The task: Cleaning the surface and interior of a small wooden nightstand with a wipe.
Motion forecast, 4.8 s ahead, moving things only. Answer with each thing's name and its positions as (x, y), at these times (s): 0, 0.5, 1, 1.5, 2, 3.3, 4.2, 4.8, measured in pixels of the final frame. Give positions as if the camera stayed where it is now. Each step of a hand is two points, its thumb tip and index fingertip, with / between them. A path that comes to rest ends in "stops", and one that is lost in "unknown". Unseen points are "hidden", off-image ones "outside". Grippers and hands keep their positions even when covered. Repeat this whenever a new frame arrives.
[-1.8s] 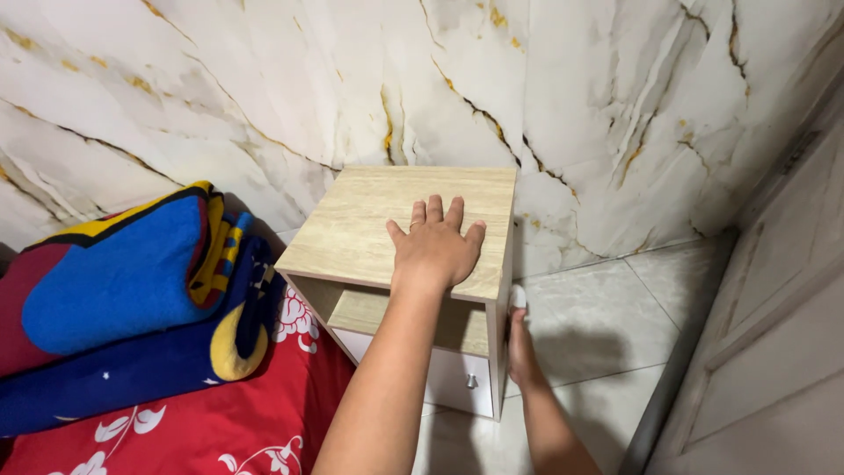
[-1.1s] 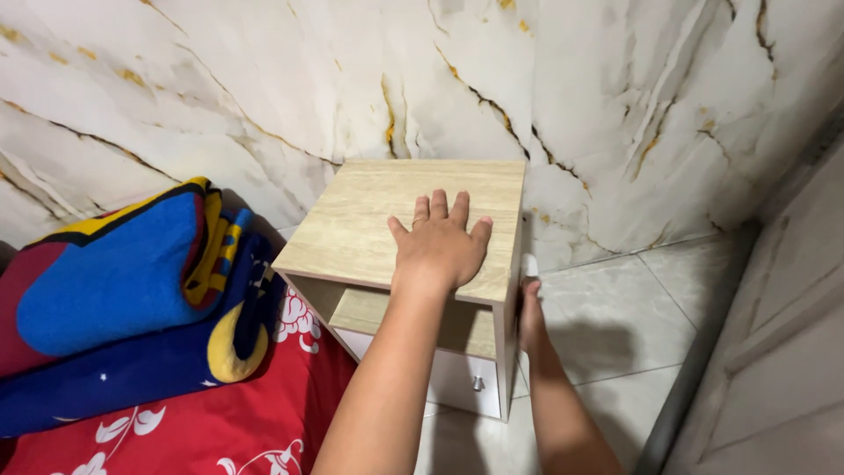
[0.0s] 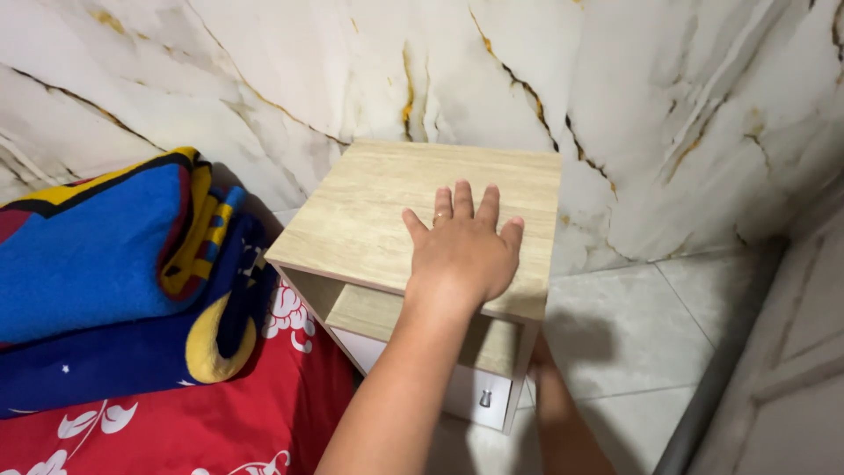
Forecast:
white wipe: hidden hidden (543, 296) (542, 298) (542, 299) (548, 326) (569, 291) (562, 319)
left hand: (514, 221)/(487, 183) (514, 221)/(487, 185) (513, 218)/(485, 181) (516, 217)/(487, 180) (515, 217)/(486, 179) (487, 225)/(465, 188) stops
right hand: (528, 317)/(515, 312) (525, 316)/(514, 307) (554, 310)/(506, 301) (546, 326)/(506, 324) (554, 320)/(510, 308) (548, 363)/(514, 349) (524, 342)/(532, 319) (508, 364)/(538, 321)

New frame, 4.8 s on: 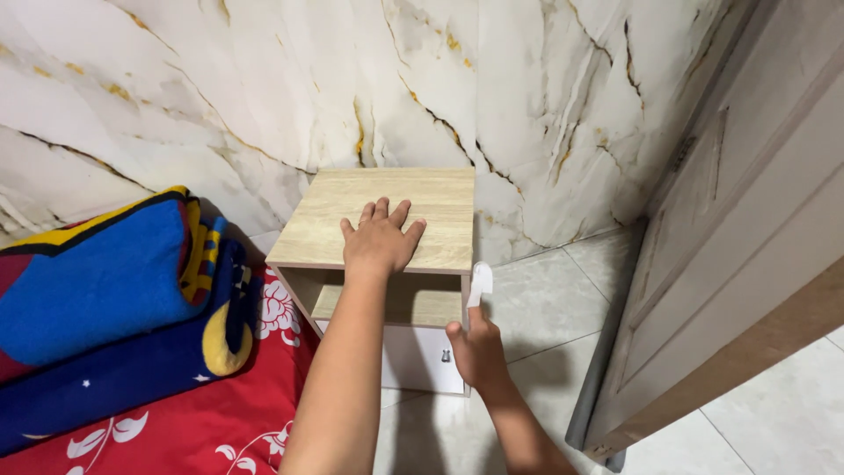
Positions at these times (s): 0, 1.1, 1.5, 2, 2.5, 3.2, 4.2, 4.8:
white wipe: (480, 282) (472, 346) (476, 356) (478, 354) (477, 358) (479, 360) (480, 320) (479, 365)
left hand: (421, 222)/(403, 199) (443, 218)/(421, 199) (448, 219)/(425, 199) (448, 219)/(424, 199) (451, 219)/(426, 199) stops
right hand: (448, 318)/(466, 289) (472, 365)/(468, 356) (485, 371)/(475, 366) (488, 365)/(479, 363) (482, 362)/(466, 366) (487, 368)/(474, 370) (480, 352)/(471, 341) (490, 378)/(477, 378)

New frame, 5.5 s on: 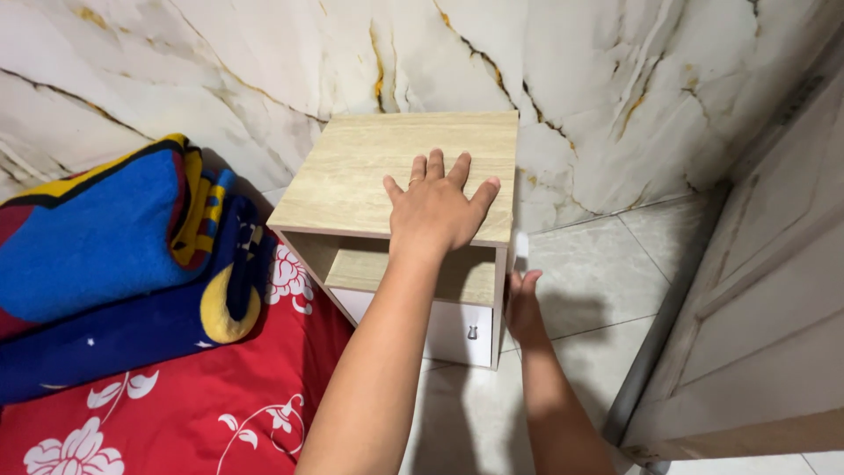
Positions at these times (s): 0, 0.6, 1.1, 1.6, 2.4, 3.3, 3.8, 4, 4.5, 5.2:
white wipe: (520, 251) (517, 261) (515, 266) (515, 277) (515, 294) (516, 291) (516, 290) (526, 251) (527, 227) (493, 280)
right hand: (543, 275)/(491, 259) (522, 286)/(488, 282) (507, 297)/(490, 294) (512, 320)/(493, 322) (513, 304)/(500, 301) (523, 301)/(500, 302) (512, 327)/(503, 311) (527, 292)/(498, 281) (507, 277)/(501, 267) (500, 298)/(507, 278)

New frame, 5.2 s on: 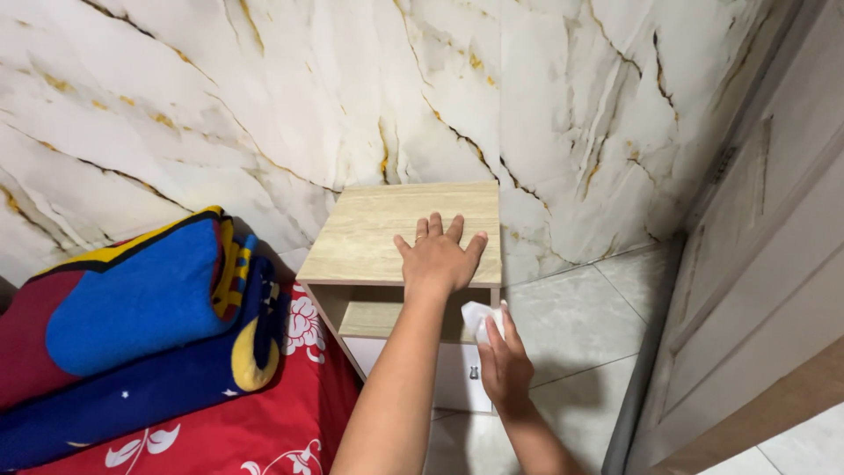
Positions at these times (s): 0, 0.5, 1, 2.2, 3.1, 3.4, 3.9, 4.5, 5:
white wipe: (480, 321) (489, 303) (491, 301) (501, 304) (511, 336) (510, 351) (480, 333) (409, 332) (441, 334)
right hand: (487, 336)/(492, 318) (494, 297)/(512, 286) (505, 294)/(510, 294) (518, 302)/(518, 300) (520, 340)/(522, 333) (518, 351)/(519, 347) (497, 343)/(486, 329) (425, 341)/(419, 330) (457, 342)/(451, 334)

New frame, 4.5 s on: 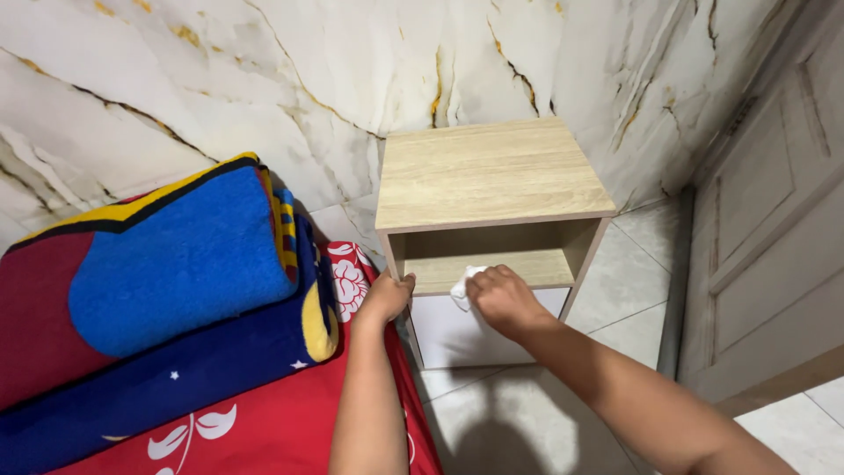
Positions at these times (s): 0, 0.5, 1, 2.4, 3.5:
white wipe: (466, 285) (503, 285) (403, 305) (436, 289) (548, 232)
right hand: (485, 293)/(476, 283) (524, 291)/(514, 284) (418, 297)/(418, 296) (450, 287)/(451, 285) (493, 270)/(541, 237)

